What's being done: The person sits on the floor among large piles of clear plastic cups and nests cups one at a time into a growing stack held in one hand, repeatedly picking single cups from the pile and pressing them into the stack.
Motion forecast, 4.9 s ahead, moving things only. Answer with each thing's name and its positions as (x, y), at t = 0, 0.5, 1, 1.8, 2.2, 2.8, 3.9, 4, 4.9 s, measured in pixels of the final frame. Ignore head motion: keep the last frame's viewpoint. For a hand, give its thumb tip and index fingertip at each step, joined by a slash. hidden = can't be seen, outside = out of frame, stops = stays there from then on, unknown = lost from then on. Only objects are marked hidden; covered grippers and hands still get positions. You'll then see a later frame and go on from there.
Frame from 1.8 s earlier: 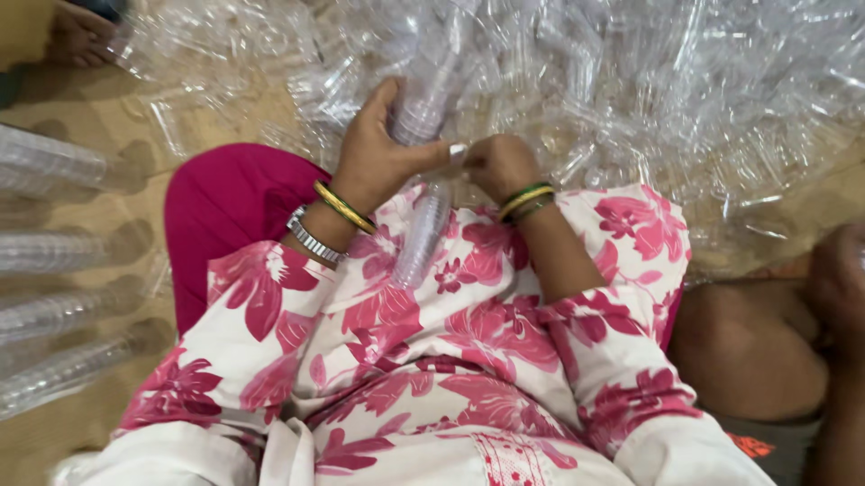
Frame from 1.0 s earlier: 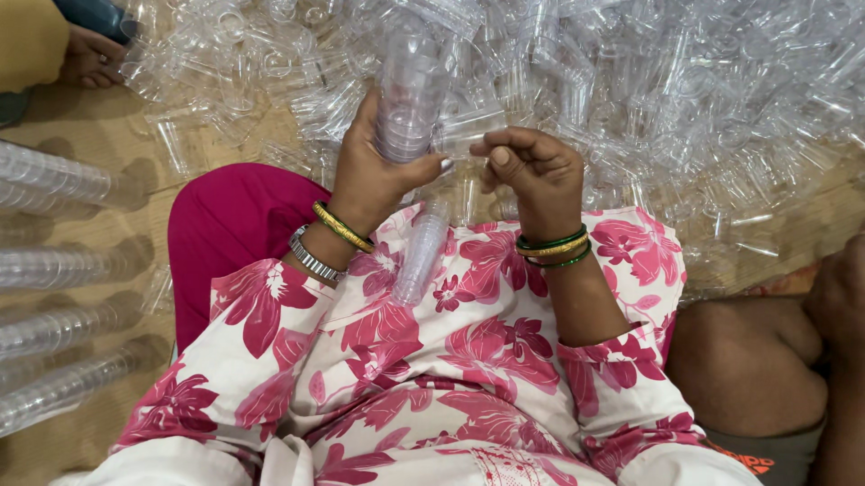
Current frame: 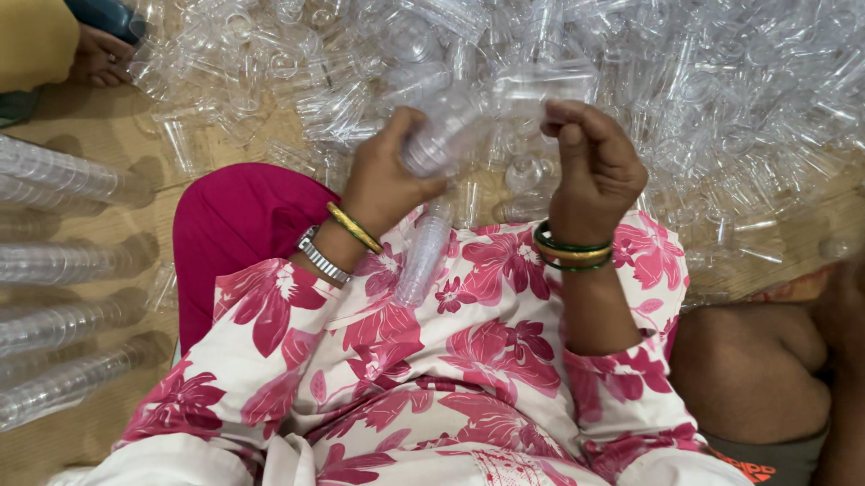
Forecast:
tall stack of clear plastic cups: (443, 132) (439, 116) (443, 104) (422, 93) (417, 92) (429, 135) (431, 67) (431, 68) (427, 80)
clear plastic cup: hidden hidden (521, 137) (500, 129) (496, 130) (504, 165) hidden hidden hidden
clear plastic cup: hidden hidden hidden hidden hidden hidden (465, 167) (466, 168) (499, 115)
left hand: (453, 180)/(426, 124) (459, 174)/(429, 122) (461, 160)/(443, 117) (451, 135)/(437, 111) (451, 134)/(451, 102) (450, 111)/(452, 122) (470, 115)/(449, 73) (469, 118)/(448, 78) (470, 137)/(450, 92)
right hand: (562, 123)/(556, 110) (513, 196)/(505, 193) (507, 175)/(511, 161) (525, 146)/(560, 99) (512, 151)/(546, 115) (493, 210)/(519, 148) (480, 175)/(477, 161) (488, 176)/(485, 169) (527, 142)/(516, 131)

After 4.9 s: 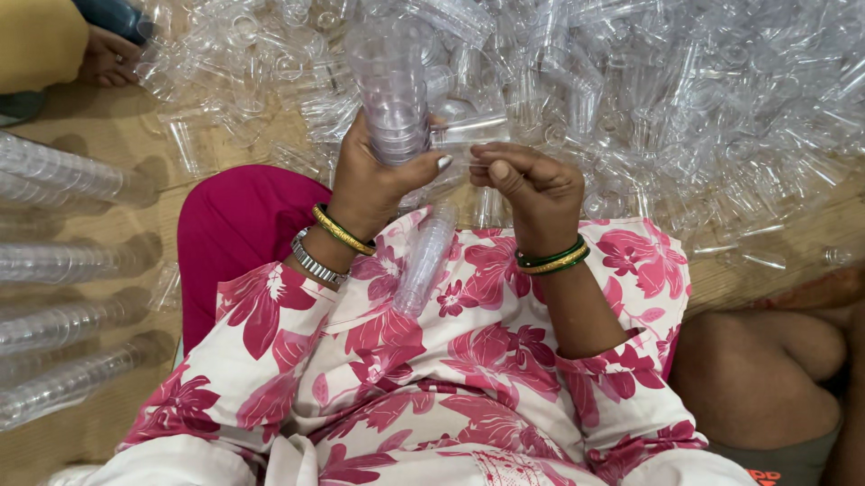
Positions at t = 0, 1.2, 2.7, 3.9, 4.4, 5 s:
tall stack of clear plastic cups: (393, 101) (423, 108) (416, 98) (413, 98) (414, 98) (483, 167)
clear plastic cup: (469, 138) (528, 121) hidden hidden hidden hidden
clear plastic cup: hidden hidden (495, 160) (486, 158) (485, 162) (527, 152)
clear plastic cup: hidden hidden hidden (509, 226) (510, 230) (564, 193)
left hand: (439, 160)/(418, 113) (453, 175)/(437, 120) (445, 143)/(433, 119) (448, 161)/(430, 113) (449, 164)/(431, 116) (464, 209)/(454, 157)
right hand: (498, 166)/(488, 154) (549, 140)/(543, 127) (494, 194)/(548, 106) (513, 192)/(515, 131) (511, 197)/(517, 136) (554, 180)/(558, 120)

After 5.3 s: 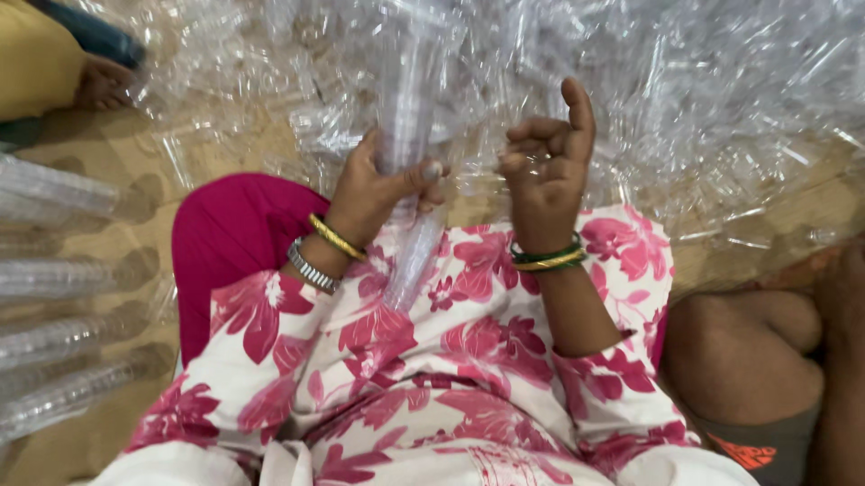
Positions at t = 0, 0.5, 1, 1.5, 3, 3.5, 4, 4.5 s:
tall stack of clear plastic cups: (407, 111) (394, 111) (394, 109) (455, 153) (407, 106) (393, 106) (419, 103) (466, 130)
clear plastic cup: (527, 162) (468, 167) (518, 123) (504, 124) hidden hidden hidden hidden
clear plastic cup: hidden hidden hidden hidden (462, 161) (467, 158) (526, 112) (520, 90)
left hand: (431, 170)/(421, 142) (431, 174)/(408, 122) (425, 171)/(408, 123) (440, 212)/(424, 165) (431, 174)/(409, 117) (427, 167)/(406, 125) (436, 176)/(414, 129) (449, 205)/(432, 153)
right hand: (503, 153)/(574, 89) (469, 197)/(500, 127) (533, 128)/(532, 133) (538, 146)/(528, 140) (487, 176)/(475, 160) (475, 194)/(506, 125) (542, 124)/(579, 75) (557, 89)/(548, 66)

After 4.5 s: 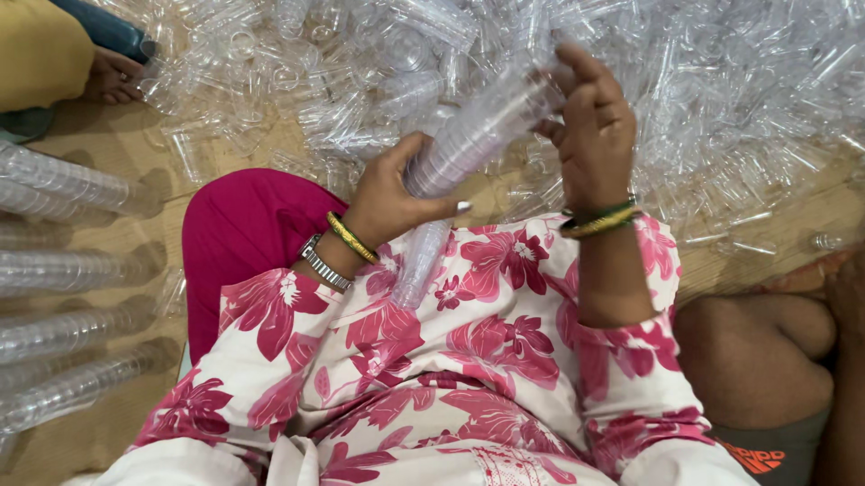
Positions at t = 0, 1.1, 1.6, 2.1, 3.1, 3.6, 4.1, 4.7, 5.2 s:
tall stack of clear plastic cups: (476, 132) (413, 97) (418, 106) (423, 108) (402, 102) (406, 102) (430, 86) (471, 119) (421, 89)
clear plastic cup: hidden (505, 142) (484, 163) (485, 165) (471, 159) (473, 159) (524, 128) (527, 71) hidden
left hand: (458, 207)/(441, 155) (439, 154)/(420, 116) (438, 159)/(427, 138) (450, 179)/(429, 126) (438, 163)/(417, 122) (443, 168)/(421, 113) (445, 173)/(425, 127) (461, 201)/(442, 147) (436, 167)/(420, 121)
right hand: (571, 91)/(562, 68) (524, 123)/(526, 115) (517, 153)/(514, 132) (507, 158)/(506, 140) (500, 177)/(497, 123) (500, 177)/(491, 129) (570, 138)/(574, 84) (570, 82)/(555, 60) (484, 166)/(493, 127)

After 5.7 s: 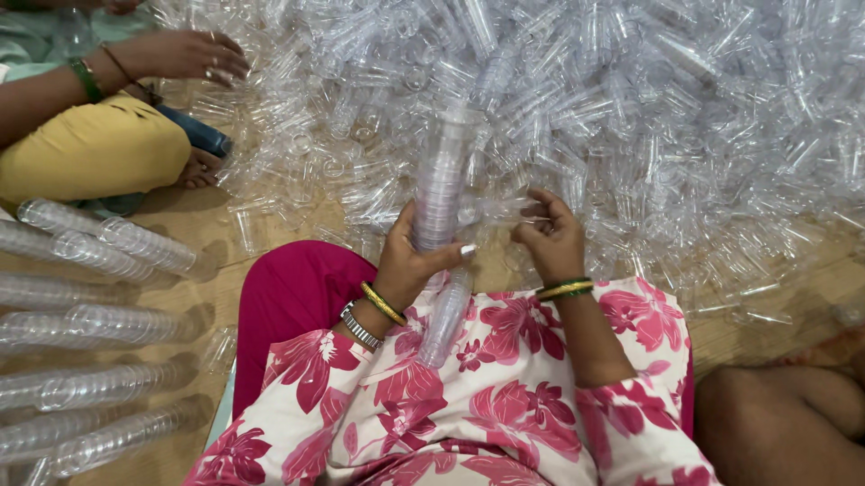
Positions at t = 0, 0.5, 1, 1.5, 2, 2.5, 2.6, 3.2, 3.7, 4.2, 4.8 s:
tall stack of clear plastic cups: (443, 182) (437, 179) (439, 188) (431, 197) (444, 193) (458, 191) (459, 189) (487, 220) (464, 214) (456, 196) (440, 199)
clear plastic cup: (503, 213) (495, 253) (494, 239) (492, 244) (497, 237) (495, 246) (498, 240) (615, 169) hidden hidden hidden
clear plastic cup: hidden hidden hidden hidden hidden hidden hidden hidden (518, 259) (512, 238) (504, 244)
left hand: (462, 248)/(447, 207) (458, 248)/(443, 216) (467, 252)/(444, 212) (462, 247)/(441, 210) (466, 254)/(443, 209) (470, 258)/(449, 215) (472, 259)/(451, 217) (474, 273)/(457, 228) (475, 260)/(451, 223) (471, 245)/(454, 215) (467, 251)/(451, 209)
right hand: (516, 227)/(529, 193) (509, 276)/(515, 222) (517, 261)/(526, 217) (508, 274)/(528, 225) (521, 261)/(521, 217) (519, 272)/(522, 220) (526, 266)/(531, 216) (605, 177)/(625, 154) (527, 253)/(537, 235) (530, 230)/(534, 216) (514, 235)/(518, 224)

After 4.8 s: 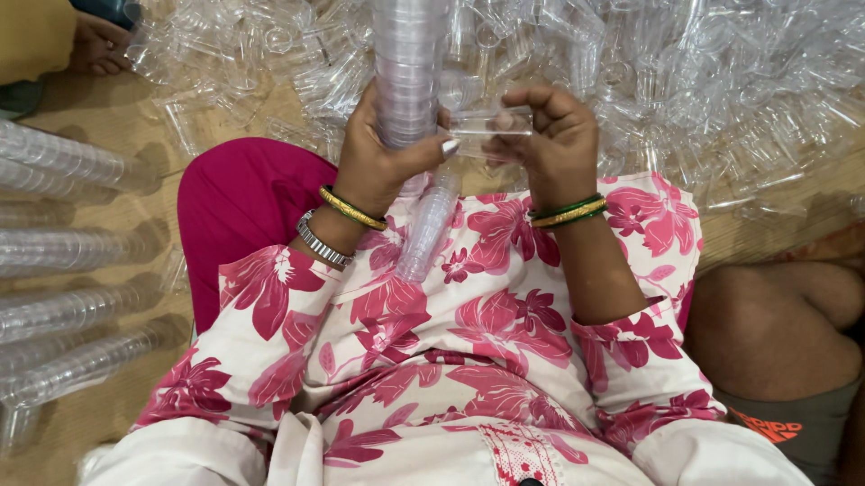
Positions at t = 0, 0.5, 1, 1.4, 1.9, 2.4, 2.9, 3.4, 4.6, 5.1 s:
tall stack of clear plastic cups: (409, 73) (414, 75) (418, 70) (423, 63) (416, 69) (442, 48) (512, 104) (426, 76) (412, 64) (413, 64)
clear plastic cup: (491, 132) (491, 138) (490, 131) (488, 135) (487, 135) (524, 103) (593, 46) hidden hidden hidden
clear plastic cup: hidden hidden hidden hidden hidden hidden hidden (481, 147) (487, 132) (488, 126)
left hand: (446, 142)/(424, 88) (446, 137)/(426, 90) (448, 147)/(425, 86) (448, 139)/(429, 94) (446, 143)/(423, 90) (454, 149)/(435, 106) (467, 184)/(454, 128) (453, 134)/(424, 84) (446, 132)/(422, 78) (444, 135)/(421, 77)
right hand: (504, 120)/(509, 105) (509, 125)/(512, 115) (509, 118)/(514, 103) (528, 125)/(522, 107) (508, 121)/(515, 105) (544, 96)/(563, 78) (617, 4)/outside (483, 171)/(495, 136) (498, 124)/(504, 104) (503, 117)/(511, 99)

